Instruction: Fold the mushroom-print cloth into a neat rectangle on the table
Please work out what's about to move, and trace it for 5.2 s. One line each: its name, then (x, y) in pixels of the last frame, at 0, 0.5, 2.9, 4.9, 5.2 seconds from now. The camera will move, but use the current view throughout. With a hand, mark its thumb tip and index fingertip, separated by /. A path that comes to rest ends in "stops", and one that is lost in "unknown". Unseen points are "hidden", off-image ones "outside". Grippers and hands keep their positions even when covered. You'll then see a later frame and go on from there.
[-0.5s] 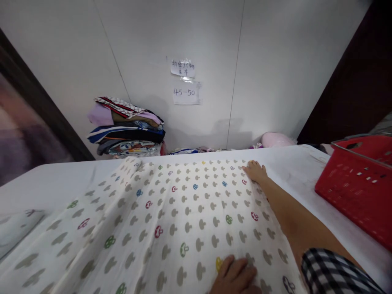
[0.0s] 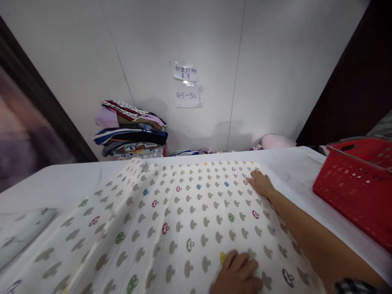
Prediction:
white mushroom-print cloth: (175, 227) (175, 239) (192, 263) (185, 275) (210, 267)
left hand: (259, 290)/(258, 284) outside/(267, 290) (81, 265)/(92, 262) (45, 262)/(58, 247) outside
right hand: (249, 179)/(251, 174) (307, 275)/(299, 245) outside/(201, 293) unknown

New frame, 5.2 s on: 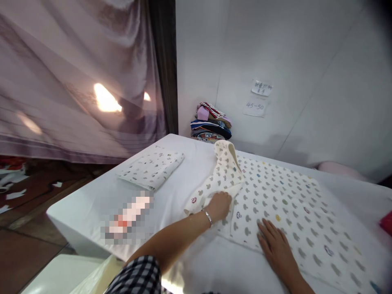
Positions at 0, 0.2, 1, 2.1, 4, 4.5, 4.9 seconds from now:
white mushroom-print cloth: (273, 208) (271, 205) (279, 215) (277, 216) (261, 202) (265, 202) (294, 203)
left hand: (229, 208)/(230, 203) (225, 199)/(222, 195) (209, 174)/(212, 172) (221, 204)/(227, 200) unknown

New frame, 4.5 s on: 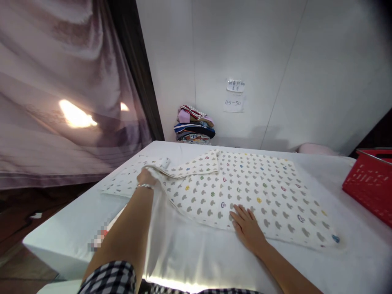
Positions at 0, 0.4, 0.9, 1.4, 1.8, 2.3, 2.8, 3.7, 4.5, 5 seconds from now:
white mushroom-print cloth: (245, 189) (265, 185) (268, 184) (263, 186) (267, 183) (264, 186) (277, 189) (268, 190) (265, 191) (268, 193)
right hand: (235, 222)/(229, 213) (248, 216)/(244, 214) (295, 209)/(283, 210) (289, 178)/(285, 172) (299, 200)/(287, 196) (297, 202)/(297, 198) (338, 195)/(338, 188) (334, 226)/(344, 233) (329, 222)/(336, 230) (333, 230)/(342, 241)

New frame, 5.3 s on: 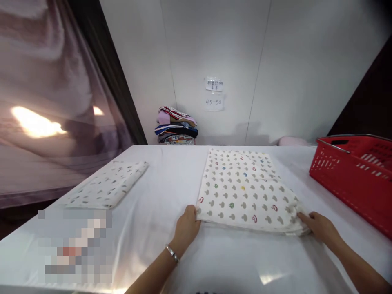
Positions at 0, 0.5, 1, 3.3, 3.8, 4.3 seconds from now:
white mushroom-print cloth: (244, 188) (244, 186) (241, 185) (222, 186) stops
left hand: (195, 220)/(196, 215) (196, 211)/(199, 198) (198, 209)/(200, 200) (190, 192)/(190, 191) (231, 245)/(242, 231) (229, 248)/(242, 231)
right hand: (298, 213)/(307, 223) (297, 211)/(304, 219) (302, 210)/(302, 213) (245, 234)/(245, 238) (261, 207)/(257, 207) (238, 171)/(238, 167)

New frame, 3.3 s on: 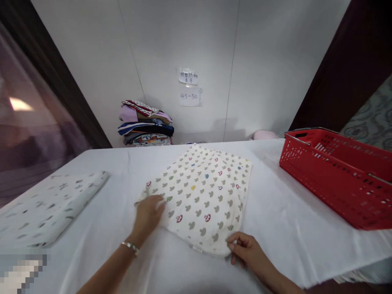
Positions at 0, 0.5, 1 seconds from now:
left hand: (164, 205)/(164, 203) (213, 257)/(224, 238) (211, 260)/(224, 237)
right hand: (226, 243)/(227, 245) (241, 209)/(237, 209) (217, 171)/(216, 167)

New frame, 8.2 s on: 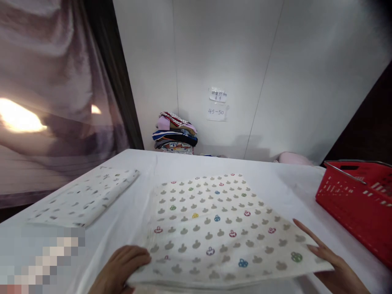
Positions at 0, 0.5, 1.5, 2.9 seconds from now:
white mushroom-print cloth: (214, 225) (212, 139) (220, 210) (216, 217)
left hand: (137, 266)/(150, 251) (162, 104)/(157, 111) (153, 236)/(164, 232) (175, 266)/(175, 261)
right hand: (307, 239)/(294, 221) (297, 116)/(289, 119) (292, 257)/(291, 252) (193, 250)/(189, 249)

